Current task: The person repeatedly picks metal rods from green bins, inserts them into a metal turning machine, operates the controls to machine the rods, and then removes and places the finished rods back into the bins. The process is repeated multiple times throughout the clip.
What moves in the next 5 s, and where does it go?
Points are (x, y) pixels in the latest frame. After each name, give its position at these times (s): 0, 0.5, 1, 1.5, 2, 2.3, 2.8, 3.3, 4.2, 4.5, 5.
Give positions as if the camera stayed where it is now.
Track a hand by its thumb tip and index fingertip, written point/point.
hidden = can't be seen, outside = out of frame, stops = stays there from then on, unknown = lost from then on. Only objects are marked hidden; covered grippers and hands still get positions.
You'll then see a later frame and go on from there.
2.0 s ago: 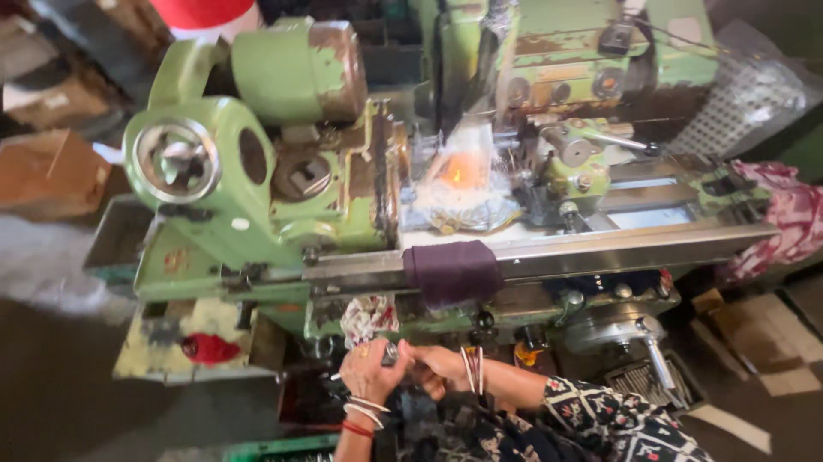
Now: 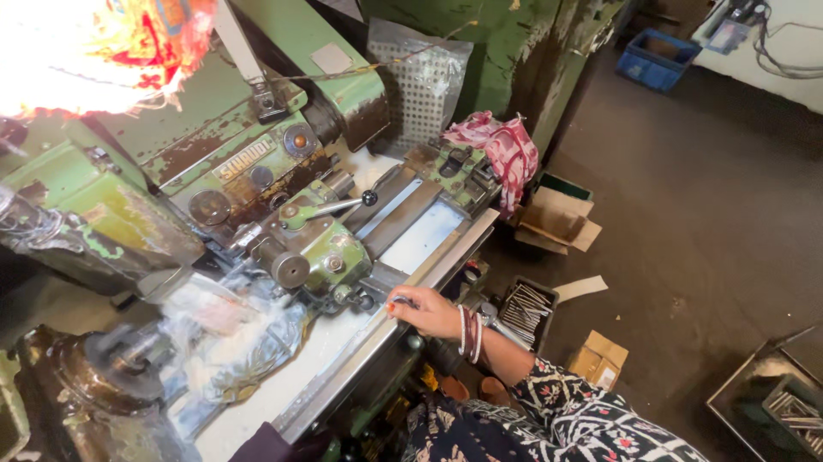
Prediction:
thin steel rod: hidden hidden hidden (223, 285) (205, 282) (183, 297) (188, 294) (187, 293) (188, 306) (194, 313) (202, 307)
thin steel rod: hidden outside (231, 301) (220, 308) (211, 303) (205, 300) (211, 298) (210, 299) (168, 306) (185, 301) (193, 296)
steel ring clamp (drive dog): hidden outside (182, 418) (174, 317) (166, 313) (161, 310) (163, 310) (164, 310) (158, 318) stops
small steel pin key: (403, 302) (403, 255) hidden hidden hidden hidden hidden hidden hidden hidden hidden
right hand: (393, 307)/(390, 312) (392, 263)/(391, 259) (354, 191)/(358, 193) (354, 203)/(350, 199) (359, 197)/(351, 193) (352, 190)/(351, 188) (355, 192)/(350, 187) (357, 192)/(349, 187) (356, 184)/(351, 180) (352, 182)/(354, 187) (393, 180)/(377, 170)

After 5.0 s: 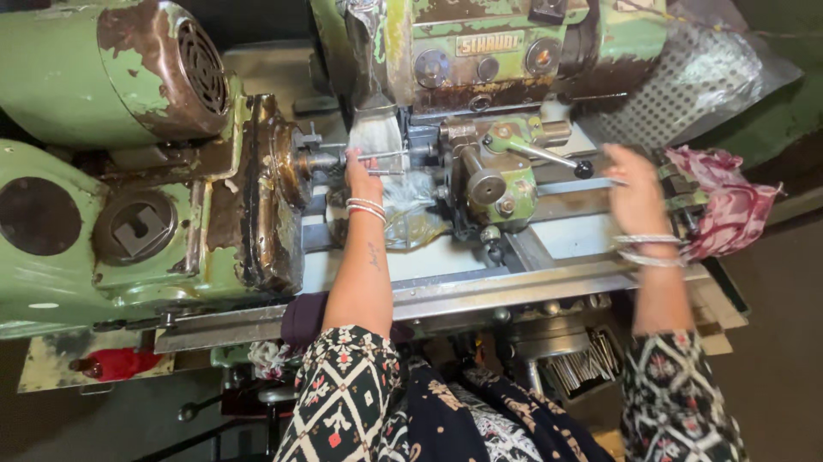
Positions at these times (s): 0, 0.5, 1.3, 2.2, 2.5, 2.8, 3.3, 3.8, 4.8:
thin steel rod: (388, 172) hidden hidden outside outside outside outside outside hidden
steel ring clamp (drive dog): hidden hidden hidden (257, 434) (324, 355) (355, 338) (363, 343) (371, 344) (383, 344)
left hand: (337, 131)/(352, 130) (428, 183)/(397, 160) (273, 417)/(249, 415) (262, 439)/(256, 438) outside outside outside outside outside
right hand: (619, 173)/(612, 153) (582, 284)/(580, 271) (298, 393)/(300, 403) (262, 412)/(265, 414) (330, 354)/(334, 351) (365, 338)/(367, 343) (374, 342)/(375, 348) (383, 342)/(382, 352) (396, 343)/(396, 350)

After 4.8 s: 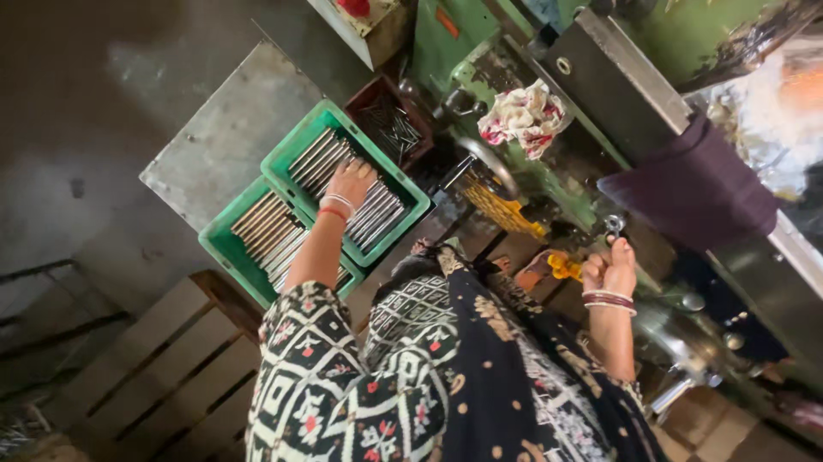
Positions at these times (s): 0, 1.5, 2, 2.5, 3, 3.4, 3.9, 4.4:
thin steel rod: hidden (294, 247) (413, 169) (509, 216) (567, 220) (680, 228) outside outside
steel ring clamp (drive dog): (613, 225) (541, 166) (528, 179) (545, 182) (575, 228) (682, 275) outside outside
left hand: (378, 178)/(383, 172) (313, 244)/(303, 235) (420, 172)/(429, 165) (548, 198)/(559, 175) (614, 242)/(605, 224) (770, 321)/(734, 288) outside outside
right hand: (627, 237)/(616, 240) (553, 175)/(547, 181) (538, 198)/(532, 199) (576, 204)/(560, 208) (593, 238)/(582, 259) (699, 266)/(677, 292) outside outside

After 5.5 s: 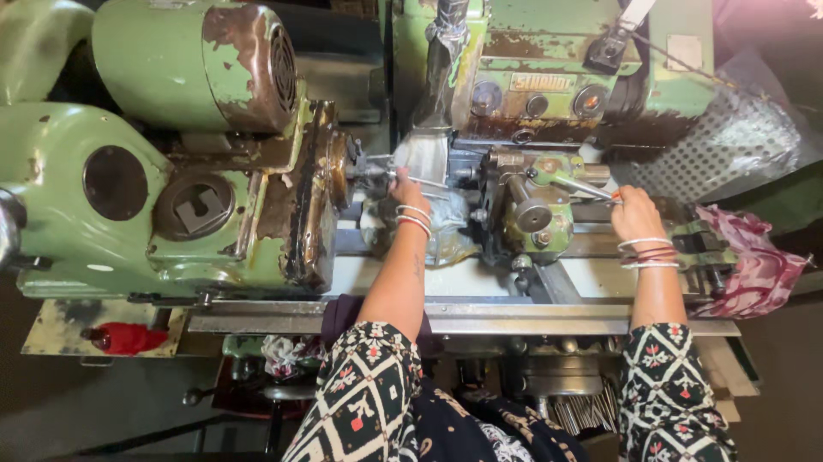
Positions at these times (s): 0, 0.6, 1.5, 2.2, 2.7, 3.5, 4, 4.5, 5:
thin steel rod: (424, 182) (429, 189) hidden (205, 387) (261, 428) (292, 427) outside hidden hidden
thin steel rod: (396, 159) (418, 173) stops
steel ring clamp (drive dog): hidden hidden hidden hidden (265, 412) (259, 435) (355, 375) (361, 364) (265, 417)
left hand: (394, 152)/(401, 154) (391, 150)/(404, 155) (465, 206)/(452, 196) (224, 371)/(210, 377) (264, 426)/(244, 414) (261, 457)/(255, 454) outside outside (269, 436)/(261, 410)
right hand: (620, 200)/(614, 191) (618, 196)/(611, 197) (706, 333)/(700, 334) (436, 395)/(437, 394) (286, 396)/(284, 405) (269, 422)/(269, 425) (365, 378)/(368, 383) (374, 368)/(375, 375) (282, 419)/(278, 432)

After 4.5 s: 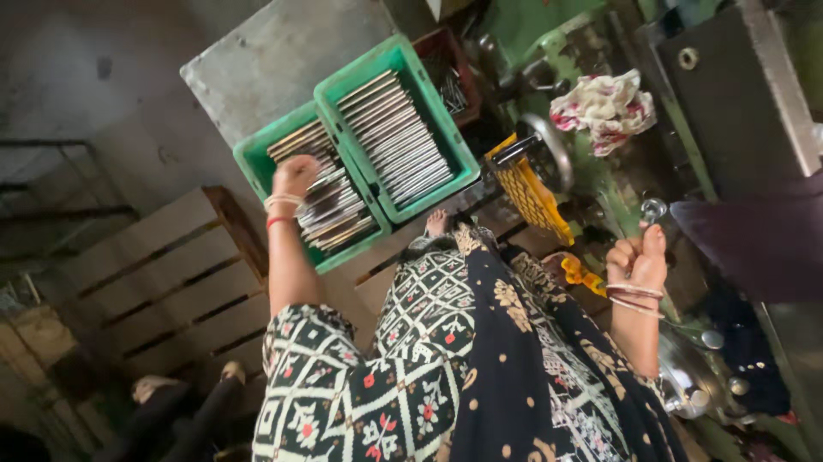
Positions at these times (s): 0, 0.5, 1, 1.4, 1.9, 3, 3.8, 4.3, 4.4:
thin steel rod: hidden (572, 174) (597, 166) (601, 195) (616, 179) (806, 222) outside outside outside
steel ring clamp (drive dog): (653, 210) (593, 159) (613, 175) (582, 243) (611, 177) (766, 220) outside outside outside
left hand: (322, 159)/(321, 154) (579, 175)/(600, 150) (621, 190)/(627, 164) (625, 265)/(615, 254) (653, 195)/(612, 188) outside/(785, 231) outside outside outside
right hand: (661, 228)/(647, 231) (602, 177)/(589, 182) (626, 184)/(607, 204) (587, 242)/(558, 264) (682, 305)/(672, 305) outside outside outside outside

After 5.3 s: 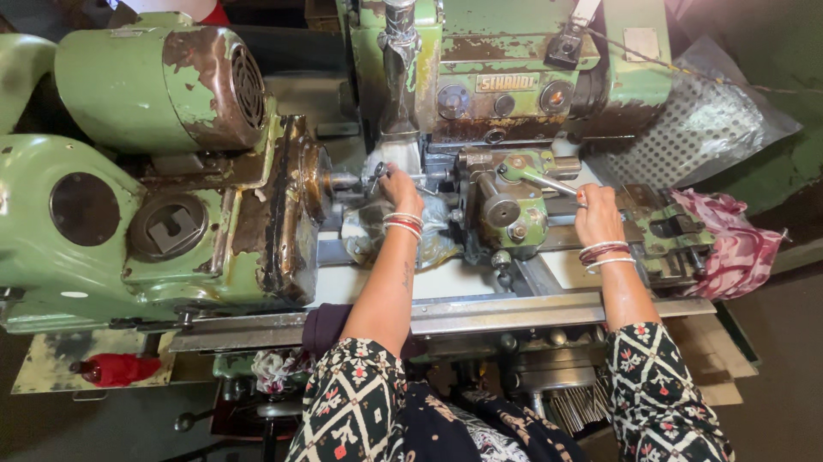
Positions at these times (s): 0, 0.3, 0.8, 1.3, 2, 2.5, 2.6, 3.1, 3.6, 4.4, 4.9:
thin steel rod: hidden hidden hidden (404, 176) (406, 198) (403, 192) (405, 192) (351, 228) (272, 281) outside (282, 452)
thin steel rod: (414, 187) (415, 187) (412, 186) (395, 172) (396, 182) (396, 176) (396, 177) (396, 180) (396, 180) hidden hidden
steel ring clamp (drive dog): hidden hidden hidden hidden hidden hidden hidden hidden (249, 291) (269, 444) (284, 436)
steel ring clamp (drive dog): (381, 171) (379, 170) (378, 171) (364, 171) (367, 180) (368, 177) (367, 180) (365, 181) (365, 181) hidden hidden
left hand: (383, 155)/(388, 162) (381, 155)/(388, 161) (378, 154)/(384, 161) (369, 150)/(371, 156) (364, 157)/(370, 163) (358, 152)/(377, 158) (358, 153)/(373, 157) (418, 172)/(412, 178) (273, 294)/(260, 285) (269, 446)/(252, 436) (281, 455)/(269, 456)
right hand: (585, 204)/(580, 192) (584, 204)/(579, 191) (582, 202)/(578, 192) (573, 203)/(577, 203) (588, 187)/(581, 185) (575, 209)/(579, 203) (576, 208)/(575, 194) (741, 313)/(738, 306) (581, 355)/(582, 346) (279, 424)/(281, 436) (280, 403)/(282, 409)

